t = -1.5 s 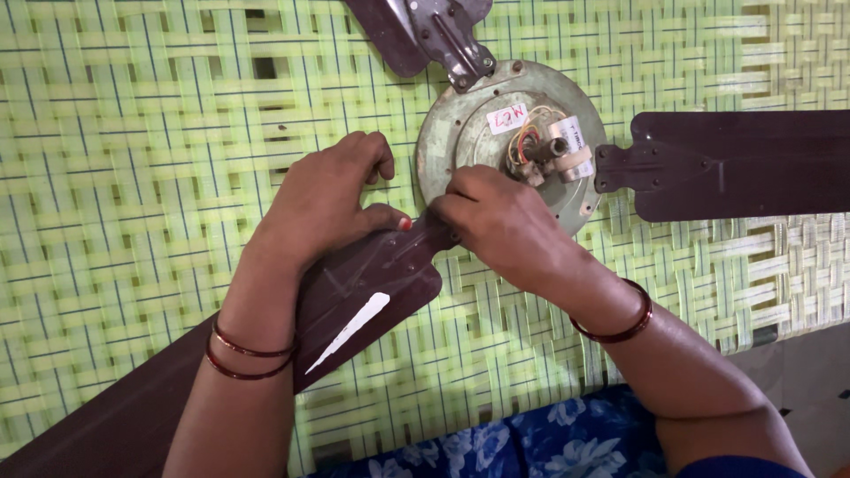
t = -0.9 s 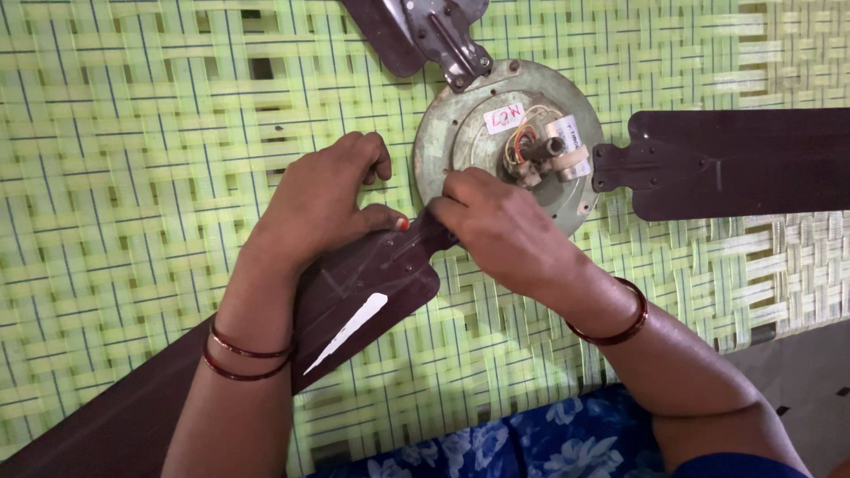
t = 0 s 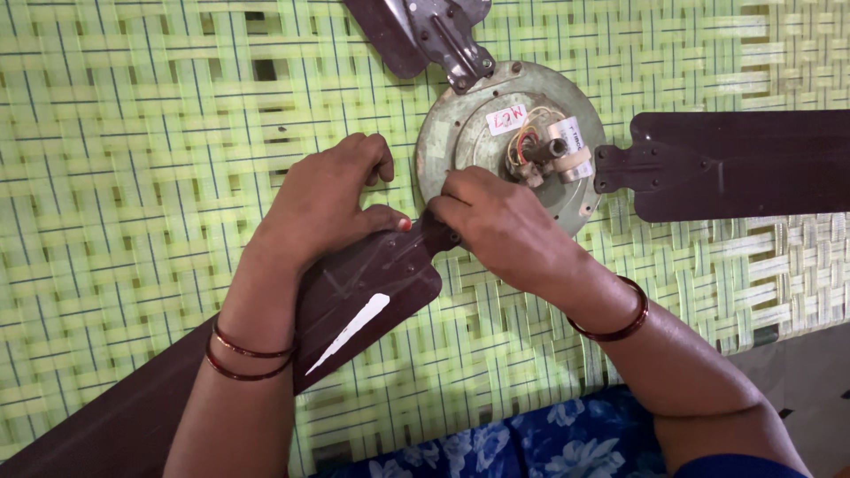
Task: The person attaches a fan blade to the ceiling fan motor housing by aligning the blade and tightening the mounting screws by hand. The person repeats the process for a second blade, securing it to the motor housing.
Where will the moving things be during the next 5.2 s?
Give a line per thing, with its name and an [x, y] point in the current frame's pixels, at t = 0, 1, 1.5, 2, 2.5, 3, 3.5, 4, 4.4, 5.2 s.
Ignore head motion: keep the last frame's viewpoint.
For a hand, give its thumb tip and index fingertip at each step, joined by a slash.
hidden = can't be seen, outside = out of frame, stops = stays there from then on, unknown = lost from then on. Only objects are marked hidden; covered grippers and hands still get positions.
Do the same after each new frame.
maroon fan blade with white streak: [219, 365] [219, 365] [219, 365] [216, 356] [221, 356] stops
grey-green fan motor housing with two attached blades: [511, 151] [511, 151] [511, 151] [511, 151] [511, 151] [512, 153] [508, 159] [521, 155] [528, 156] [530, 157]
left hand: [406, 227]/[380, 174] [404, 226]/[377, 175] [404, 227]/[378, 176] [422, 226]/[419, 188] [432, 231]/[423, 196] [429, 222]/[429, 202] [436, 235]/[432, 195] [426, 224]/[432, 205] [426, 222]/[437, 206] [431, 228]/[446, 208]
right hand: [458, 223]/[442, 209] [462, 218]/[440, 203] [452, 221]/[448, 211] [449, 222]/[434, 197] [580, 59]/[576, 42] [544, 44]/[542, 41] [529, 53]/[531, 55] [548, 53]/[526, 61] [581, 93]/[531, 91] [577, 92]/[534, 91]

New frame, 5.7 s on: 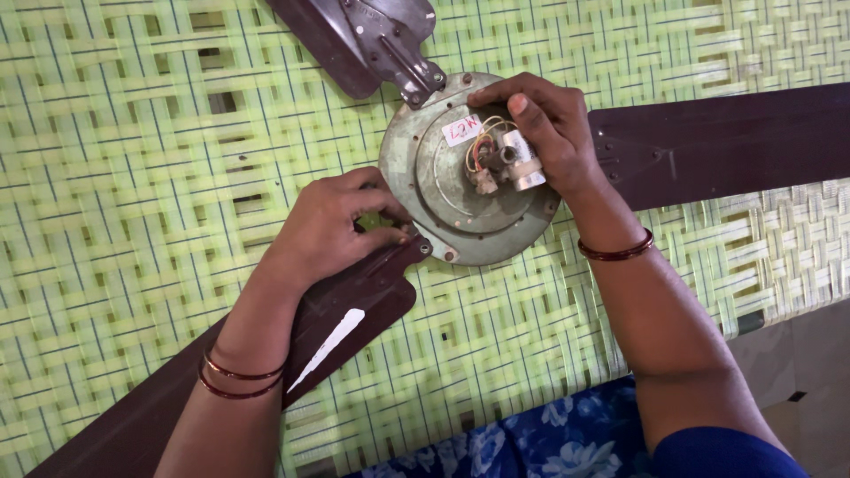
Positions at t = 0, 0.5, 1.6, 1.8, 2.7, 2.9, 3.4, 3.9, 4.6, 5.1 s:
maroon fan blade with white streak: [202, 381] [199, 384] [197, 384] [196, 383] [197, 384] [194, 389] [194, 385] [191, 379] [187, 389] [188, 388]
small metal mounting screw: hidden hidden [402, 220] [402, 220] [399, 220] [397, 220] [397, 216] [393, 223] [387, 232] [378, 212]
left hand: [402, 242]/[404, 216] [398, 241]/[406, 221] [390, 223]/[395, 206] [394, 224]/[397, 209] [390, 230]/[390, 215] [392, 227]/[387, 214] [393, 224]/[381, 213] [391, 217]/[376, 206] [384, 244]/[366, 225] [375, 219]/[364, 207]
right hand: [518, 99]/[484, 100] [515, 102]/[482, 100] [508, 124]/[477, 101] [507, 125]/[477, 102] [515, 120]/[480, 100] [516, 115]/[481, 100] [518, 114]/[480, 99] [520, 117]/[480, 99] [520, 113]/[481, 100] [520, 110]/[485, 96]

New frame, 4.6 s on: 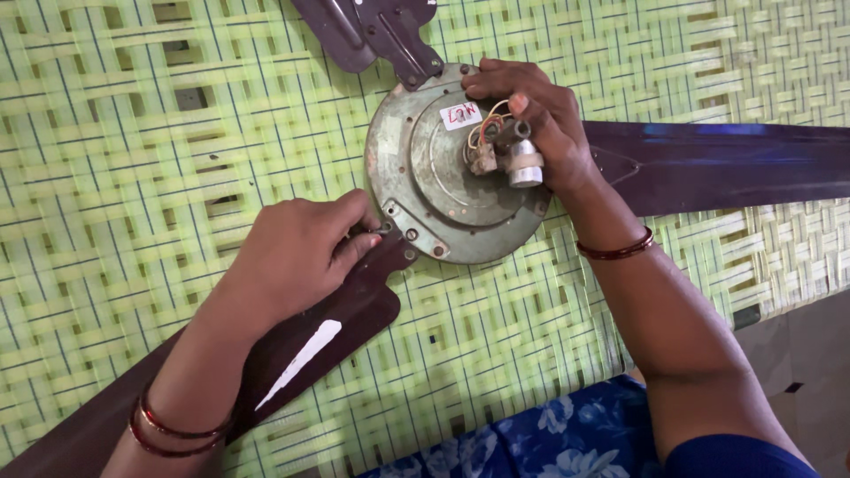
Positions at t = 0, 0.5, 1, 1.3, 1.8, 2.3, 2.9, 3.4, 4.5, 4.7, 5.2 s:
maroon fan blade with white streak: [170, 394] [171, 393] [171, 393] [171, 393] [171, 393] [172, 388] [193, 370] [177, 297] [138, 279] [128, 274] [169, 321]
small metal mounting screw: [380, 228] [371, 207] [414, 159] [441, 127] [458, 125] [436, 156] [437, 163] [433, 170] [440, 182] stops
left hand: [376, 241]/[358, 221] [367, 215]/[356, 202] [401, 162]/[408, 152] [433, 129]/[438, 130] [389, 135]/[412, 125] [353, 343]/[280, 229] [362, 340]/[308, 189] [332, 331]/[325, 185] [326, 313]/[287, 143] [327, 319]/[275, 134] [334, 322]/[298, 177]
right hand: [516, 105]/[476, 91] [516, 101]/[479, 87] [503, 93]/[490, 85] [458, 139]/[454, 97] [468, 124]/[470, 115] [438, 155]/[446, 141] [438, 167]/[448, 160] [437, 176]/[448, 171] [435, 185]/[454, 174] [435, 185]/[454, 174] [433, 197]/[450, 175]

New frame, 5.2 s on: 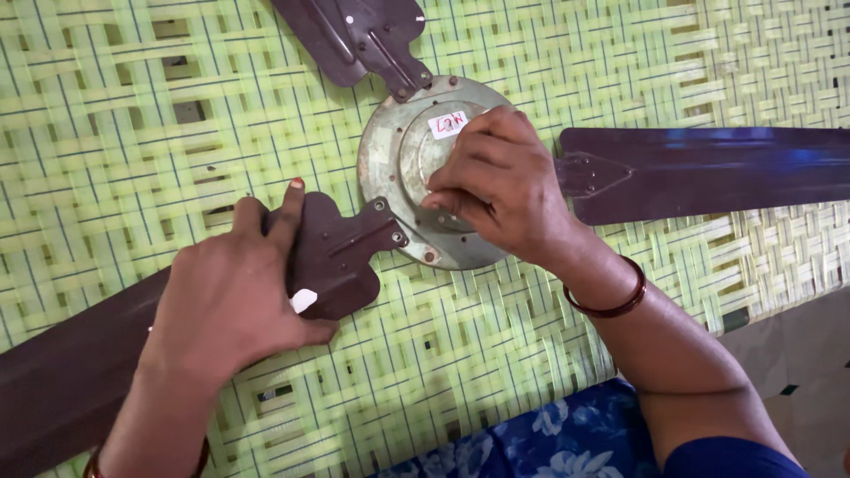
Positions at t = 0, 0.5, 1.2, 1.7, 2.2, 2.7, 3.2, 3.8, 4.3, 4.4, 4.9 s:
maroon fan blade with white streak: [162, 335] [170, 354] [172, 354] [175, 349] [153, 336] [111, 280] [111, 172] [103, 155] [118, 154] [114, 149] [121, 158]
small metal mounting screw: [428, 195] [424, 177] hidden hidden hidden hidden hidden hidden [396, 222] [397, 225] [397, 232]
left hand: [327, 332]/[289, 189] [335, 340]/[291, 202] [347, 340]/[286, 204] [237, 398]/[276, 394] [214, 389]/[202, 350] [165, 312]/[133, 282] [166, 225]/[137, 197] [139, 203]/[89, 150] [157, 209]/[110, 153] [155, 206]/[111, 150] [164, 206]/[119, 150]
right hand: [421, 207]/[437, 185] [433, 186]/[433, 173] [403, 223]/[390, 214] [412, 239]/[395, 220] [408, 243]/[387, 223] [442, 217]/[426, 207] [425, 209]/[412, 197] [413, 216]/[407, 204] [405, 220]/[407, 212] [407, 225]/[407, 214] [406, 236]/[404, 225]

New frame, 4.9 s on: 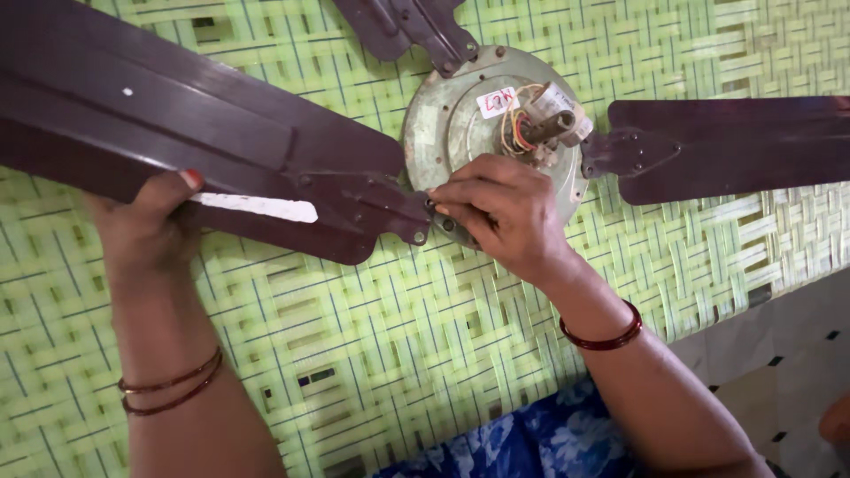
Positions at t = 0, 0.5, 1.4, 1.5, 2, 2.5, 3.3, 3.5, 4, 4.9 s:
maroon fan blade with white streak: [138, 118] [139, 116] [148, 116] [150, 116] [152, 114] [153, 111] [155, 113] [155, 114] stops
left hand: [188, 168]/[139, 108] [191, 169]/[153, 129] [198, 173]/[166, 128] [199, 173]/[164, 126] [202, 170]/[158, 115] [203, 171]/[160, 115] [205, 167]/[169, 124] [206, 168]/[164, 114] [206, 169]/[173, 126] [211, 171]/[177, 125]
right hand: [439, 206]/[438, 195] [448, 200]/[435, 193] [439, 201]/[438, 190] [442, 195]/[435, 185] [433, 203]/[433, 187] [447, 195]/[436, 185] [446, 210]/[437, 192] [429, 209]/[439, 194] [447, 200]/[438, 188] [439, 212]/[445, 178]

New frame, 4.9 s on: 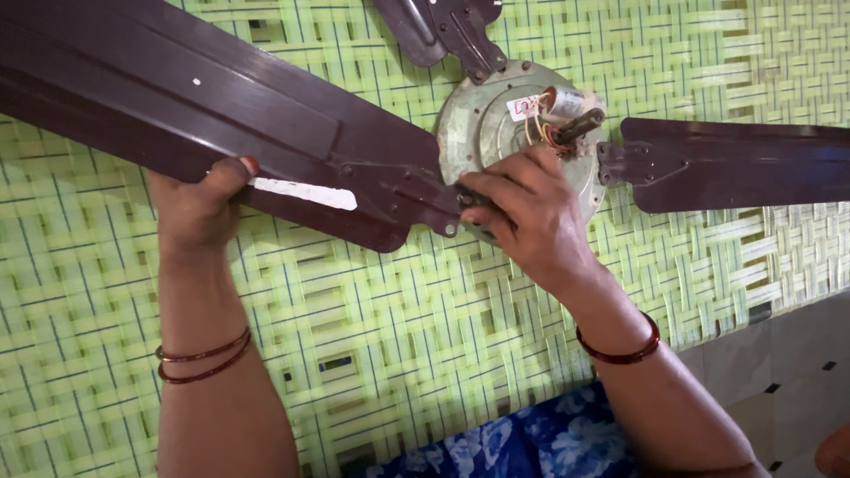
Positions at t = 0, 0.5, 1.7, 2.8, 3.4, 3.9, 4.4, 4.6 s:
left hand: [247, 162]/[220, 117] [248, 162]/[216, 115] [248, 163]/[219, 119] [249, 161]/[217, 114] [243, 155]/[204, 96] [236, 151]/[204, 101] [244, 161]/[216, 106] [243, 160]/[219, 105]
right hand: [462, 214]/[470, 181] [466, 206]/[461, 192] [461, 207]/[467, 189] [463, 204]/[469, 193] [477, 201]/[467, 189] [477, 194]/[471, 183] [476, 199]/[469, 189] [478, 202]/[465, 190]

